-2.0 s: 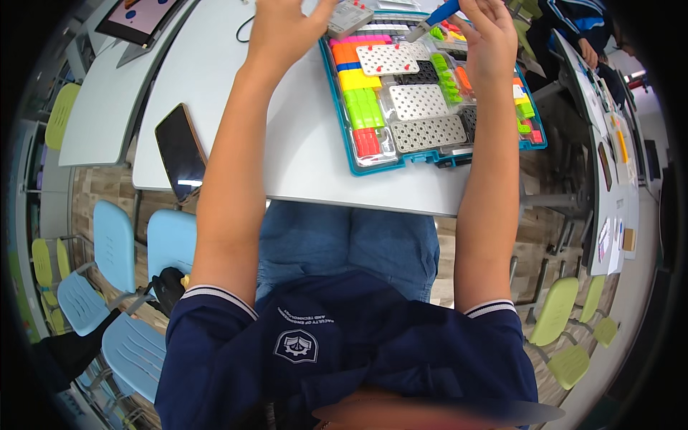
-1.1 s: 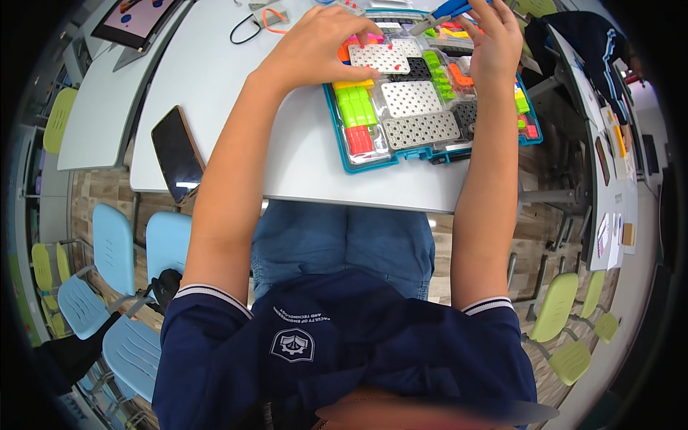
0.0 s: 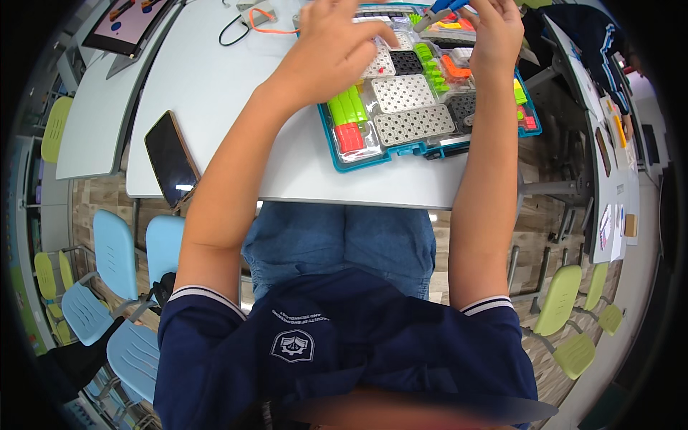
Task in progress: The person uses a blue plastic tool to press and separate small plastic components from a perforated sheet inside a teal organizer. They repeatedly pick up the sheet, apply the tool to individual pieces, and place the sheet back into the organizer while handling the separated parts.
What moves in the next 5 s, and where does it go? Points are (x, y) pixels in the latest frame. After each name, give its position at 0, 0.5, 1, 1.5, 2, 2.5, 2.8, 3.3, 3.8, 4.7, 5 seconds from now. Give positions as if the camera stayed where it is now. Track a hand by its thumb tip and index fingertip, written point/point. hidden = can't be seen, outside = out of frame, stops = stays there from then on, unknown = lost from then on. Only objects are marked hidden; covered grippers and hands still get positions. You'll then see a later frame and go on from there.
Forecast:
blue and gray plastic pliers: (442, 8) (455, 10) (458, 10) (453, 12) (455, 13) (457, 13) (465, 12) (459, 11) (454, 12) (452, 9) (400, 2)
small black perforated plate: (406, 62) (406, 62) (406, 62) (406, 62) (404, 68) (408, 60) (428, 39) (353, 53) (355, 54) (359, 46) (359, 43)
left hand: (369, 48)/(383, 35) (371, 41)/(379, 34) (381, 35)/(374, 25) (389, 43)/(380, 29) (402, 75)/(404, 32) (411, 56)/(399, 38) (423, 25)/(405, 22) (351, 41)/(338, 39) (351, 43)/(337, 40) (348, 26)/(335, 27) outside

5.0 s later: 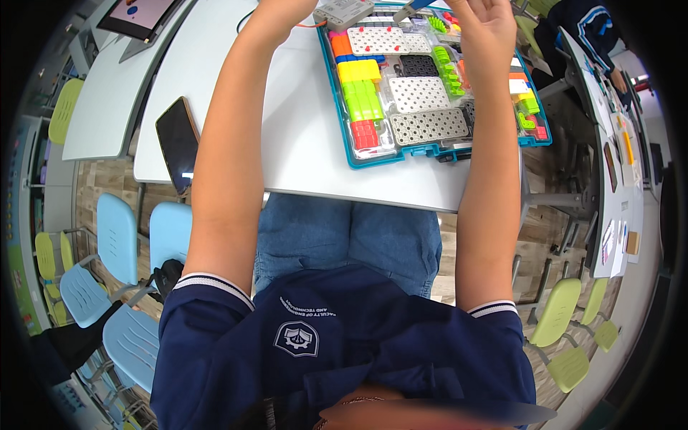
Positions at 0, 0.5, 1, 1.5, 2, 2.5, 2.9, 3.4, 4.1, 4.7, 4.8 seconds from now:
blue and gray plastic pliers: (420, 4) (408, 7) (434, 15) (443, 17) (442, 14) (442, 14) (440, 14) (442, 15) (465, 13) (450, 18) (449, 19)
white perforated plate with red pins: (376, 41) (376, 41) (405, 49) (410, 52) stops
left hand: outside outside (397, 74)/(382, 26) (399, 70)/(386, 35) stops
right hand: outside outside outside outside (450, 1)/outside outside (448, 1)/outside (452, 0)/outside outside outside outside

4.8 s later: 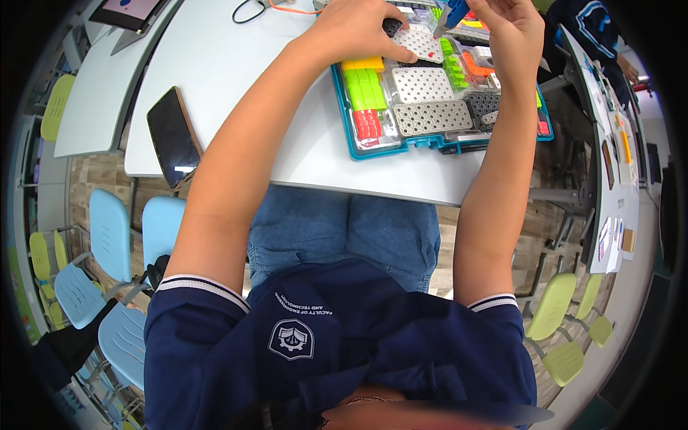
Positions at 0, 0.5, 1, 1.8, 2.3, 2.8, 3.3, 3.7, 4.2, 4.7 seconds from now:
blue and gray plastic pliers: (455, 11) (455, 7) (452, 21) (457, 23) (460, 20) (462, 21) (500, 10) (474, 22) (469, 24) (468, 30)
right hand: outside outside outside outside outside outside outside outside outside (468, 0)/outside

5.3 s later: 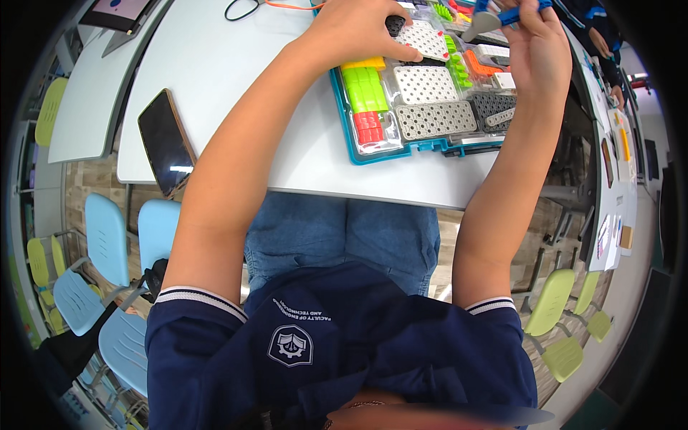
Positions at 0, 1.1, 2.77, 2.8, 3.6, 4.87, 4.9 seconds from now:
blue and gray plastic pliers: (495, 15) (473, 8) (506, 23) (503, 22) (498, 21) (532, 54) (541, 58)
white perforated plate with red pins: (423, 40) (427, 18) (403, 18) (409, 21) (430, 38) (426, 25) (425, 24)
small black perforated plate: (394, 25) (392, 7) hidden hidden hidden hidden hidden
left hand: (408, 58)/(394, 24) (412, 40)/(395, 1) outside outside outside/(461, 20) (459, 69)/(429, 13) (456, 68)/(427, 11)
right hand: outside (446, 18)/(459, 9) (578, 17)/outside (578, 18)/outside (586, 22)/outside (595, 41)/(575, 58) (603, 52)/(584, 64)

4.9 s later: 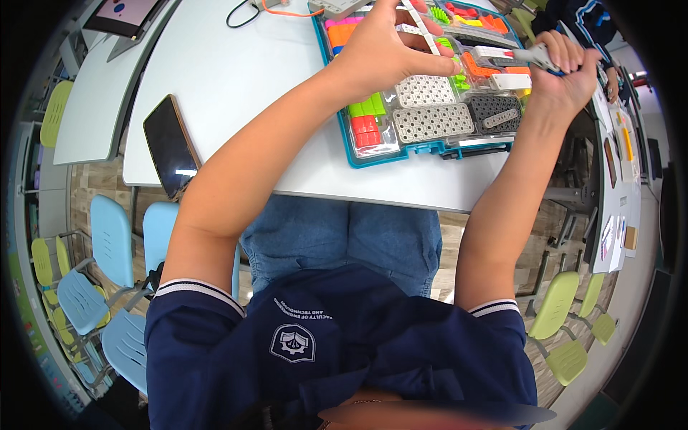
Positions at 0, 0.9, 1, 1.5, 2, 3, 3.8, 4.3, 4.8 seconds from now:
blue and gray plastic pliers: (540, 58) (506, 49) (504, 49) (504, 51) (516, 68) (506, 50) (504, 30) (496, 38) (514, 48)
white perforated plate with red pins: (421, 27) (442, 56) (442, 57) (443, 60) (462, 87) (447, 58) (428, 35) (428, 39) (442, 45)
left hand: (453, 70)/(423, 14) (474, 105)/(456, 32) (470, 104)/(454, 32) (473, 107)/(454, 32) (495, 136)/(473, 55) (477, 108)/(456, 34) (464, 76)/(436, 23) (460, 80)/(434, 23) (474, 87)/(449, 33)
right hand: (600, 49)/(582, 62) (596, 25)/(556, 42) (591, 20)/(553, 41) (588, 17)/(553, 43) (577, 4)/(558, 46) (596, 22)/(549, 26) (573, 8)/outside (565, 7)/outside (586, 30)/(546, 34)

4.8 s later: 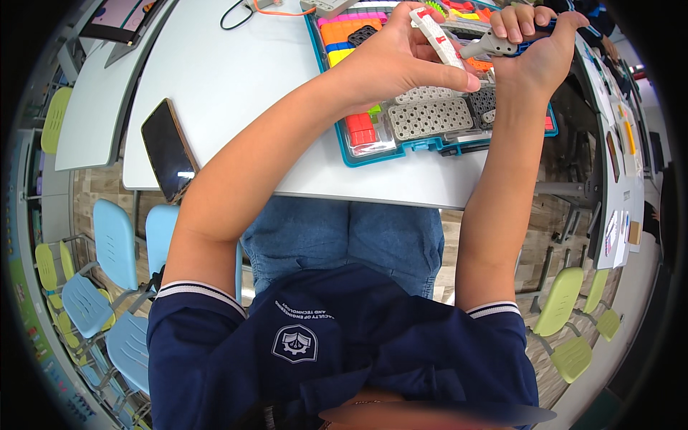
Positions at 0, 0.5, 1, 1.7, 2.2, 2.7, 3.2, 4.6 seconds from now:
blue and gray plastic pliers: (512, 41) (512, 44) (539, 56) (509, 46) (509, 47) (512, 45) (513, 47) (504, 37)
white perforated plate with red pins: (437, 40) (441, 42) (436, 47) (443, 42) (449, 45) (451, 46) (445, 47) (437, 53)
left hand: (471, 82)/(445, 27) (483, 97)/(432, 22) (471, 90)/(441, 22) (465, 80)/(460, 49) (467, 85)/(464, 55) (468, 86)/(465, 57) (465, 83)/(461, 43) (456, 79)/(457, 49)
right hand: (584, 20)/(544, 25) (575, 10)/(540, 22) (597, 47)/(569, 51) (568, 21)/(536, 31) (569, 20)/(537, 31) (578, 26)/(542, 34) (580, 25)/(543, 33) (559, 9)/(519, 24)

